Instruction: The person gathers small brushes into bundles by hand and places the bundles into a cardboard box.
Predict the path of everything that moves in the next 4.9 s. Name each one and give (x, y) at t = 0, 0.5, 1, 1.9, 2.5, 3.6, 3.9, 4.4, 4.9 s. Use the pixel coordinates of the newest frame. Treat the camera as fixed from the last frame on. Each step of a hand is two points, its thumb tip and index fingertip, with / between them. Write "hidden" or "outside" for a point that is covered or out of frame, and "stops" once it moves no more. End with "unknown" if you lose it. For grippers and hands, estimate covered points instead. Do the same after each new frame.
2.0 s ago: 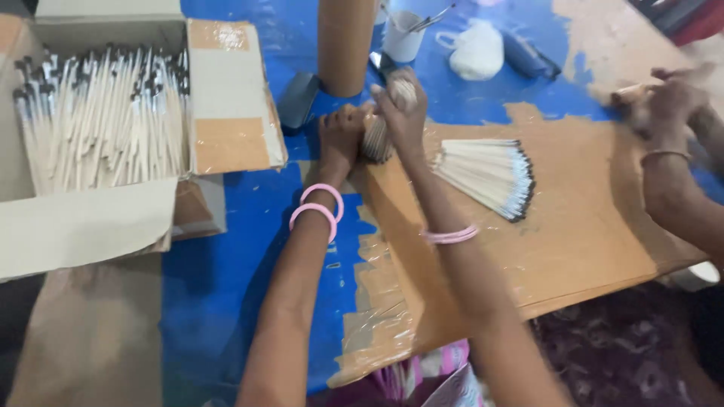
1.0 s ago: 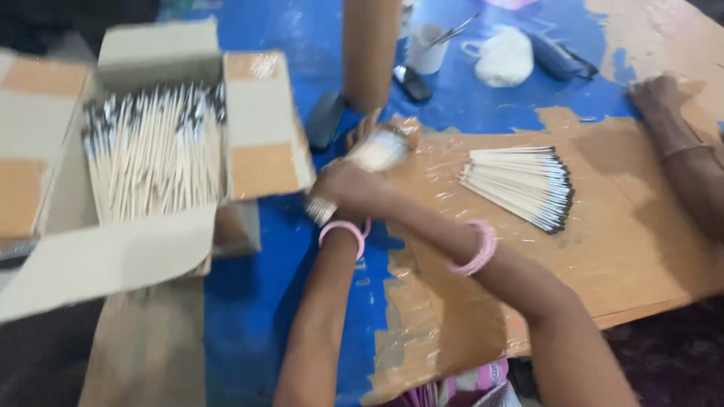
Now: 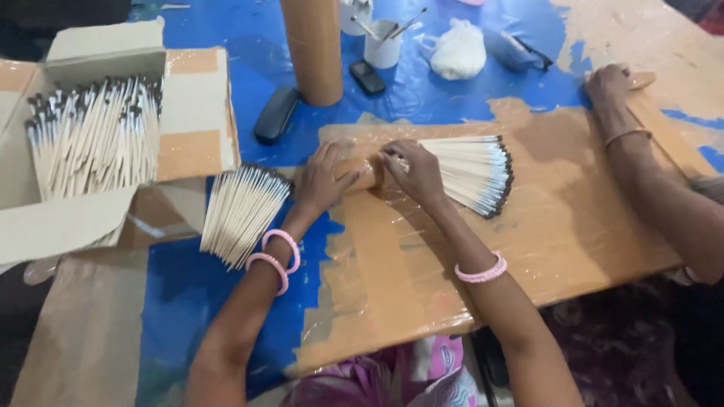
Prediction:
bundle of small wooden brushes: (243, 213) (243, 213) (243, 213) (243, 213) (243, 213) (243, 213) (243, 213) (258, 199) (252, 191)
roll of brown packing tape: (358, 173) (361, 259) (379, 285) (337, 121) (352, 121) stops
left hand: (360, 171)/(350, 146) (379, 262)/(366, 219) (388, 299)/(387, 258) (354, 140)/(344, 107) (350, 144)/(343, 104) (355, 144)/(353, 104) (356, 147)/(354, 107) (270, 137)/(245, 127) (278, 220)/(228, 165)
right hand: (384, 157)/(387, 150) (385, 254)/(384, 239) (380, 343)/(384, 325) (486, 153)/(462, 124) (489, 182)/(472, 167) (415, 304)/(404, 293) (415, 152)/(415, 148) (415, 157)/(416, 154) (414, 161)/(413, 156)

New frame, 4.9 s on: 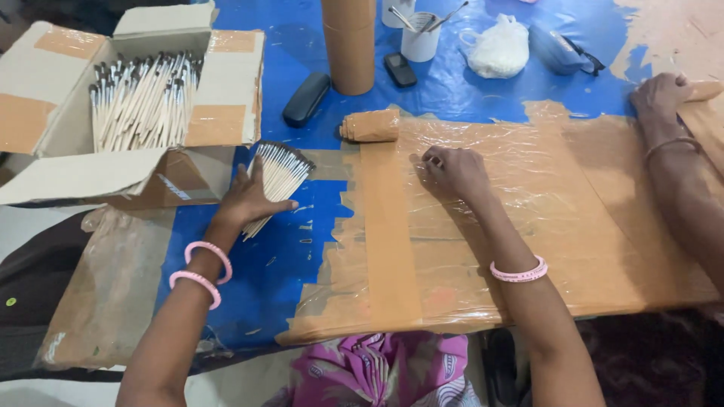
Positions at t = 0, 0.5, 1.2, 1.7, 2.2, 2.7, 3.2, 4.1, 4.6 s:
bundle of small wooden brushes: (275, 181) (295, 152) (413, 161) (428, 161) (381, 145) (446, 319) (387, 165) (459, 217) (490, 265)
left hand: (292, 208)/(254, 154) (296, 173)/(284, 149) (409, 146)/(391, 136) (384, 126)/(378, 93) (382, 133)/(382, 103) (379, 128)/(378, 91) (377, 128)/(375, 93) (370, 136)/(371, 98) (369, 135)/(367, 99)
right hand: (427, 164)/(427, 159) (427, 164)/(428, 159) (406, 175)/(410, 157) (410, 173)/(421, 153) (387, 98)/(397, 98) (473, 271)/(478, 274) (389, 143)/(396, 134) (419, 214)/(428, 212) (446, 262)/(456, 252)

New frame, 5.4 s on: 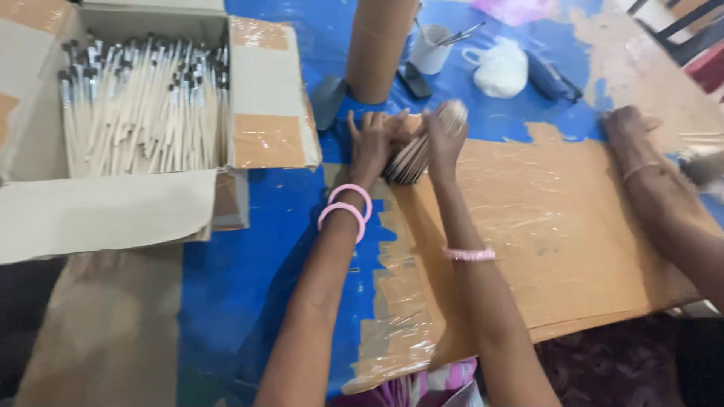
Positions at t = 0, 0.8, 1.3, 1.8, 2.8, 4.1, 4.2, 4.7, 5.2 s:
bundle of small wooden brushes: (424, 147) (440, 201) (454, 334) (497, 293) (445, 215) (410, 140) (410, 161) (486, 321) (516, 294)
left hand: (402, 132)/(409, 106) (399, 142)/(407, 106) (395, 143)/(405, 106) (398, 146)/(406, 109) (397, 149)/(402, 112) (389, 140)/(395, 113) (395, 145)/(403, 112) (398, 144)/(403, 105) (393, 146)/(397, 109)
right hand: (430, 110)/(437, 110) (438, 184)/(441, 175) (450, 322)/(444, 305) (469, 271)/(483, 266) (448, 195)/(455, 190) (405, 124)/(409, 118) (410, 146)/(413, 146) (499, 339)/(502, 314) (483, 300)/(491, 293)

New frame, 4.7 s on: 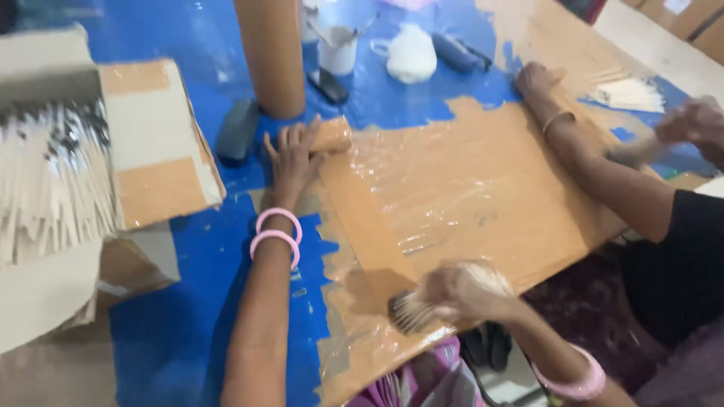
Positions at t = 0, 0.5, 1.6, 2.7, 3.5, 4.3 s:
bundle of small wooden brushes: (447, 296) (471, 262) (481, 341) (450, 177) (449, 170) (449, 170)
left hand: (324, 148)/(317, 110) (320, 152)/(312, 116) (325, 150)/(318, 113) (356, 114)/(346, 95) (36, 164)/outside outside
right hand: (451, 312)/(449, 288) (439, 277)/(444, 269) (465, 349)/(468, 345) (385, 191)/(379, 166) (382, 181)/(377, 173) (388, 180)/(382, 172)

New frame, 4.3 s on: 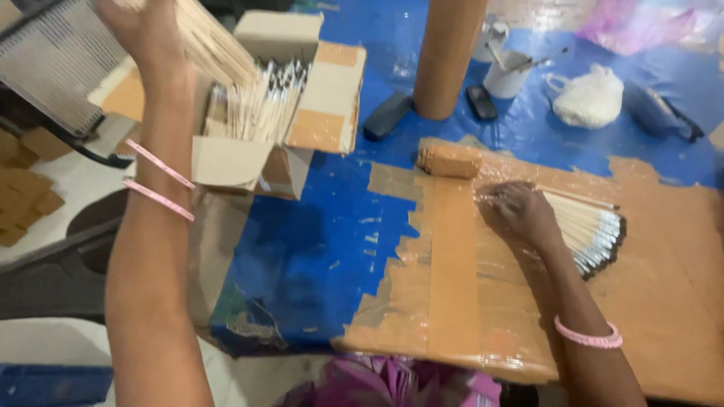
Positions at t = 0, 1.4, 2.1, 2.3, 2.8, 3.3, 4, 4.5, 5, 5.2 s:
bundle of small wooden brushes: (204, 40) (526, 221) (551, 234) (479, 242) (471, 132) (464, 163) (454, 206) (493, 280) (471, 212) (476, 211)
left hand: outside (527, 261)/(532, 213) (475, 181)/(481, 164) (459, 159)/(459, 135) (461, 161)/(466, 143) (458, 156)/(467, 121) (449, 150)/(458, 121) (448, 158)/(458, 123) (437, 45)/(440, 34) (300, 37)/(285, 39)
right hand: (497, 204)/(496, 194) (523, 198)/(533, 188) (543, 211)/(555, 208) (469, 230)/(480, 220) (455, 108)/(469, 106) unknown

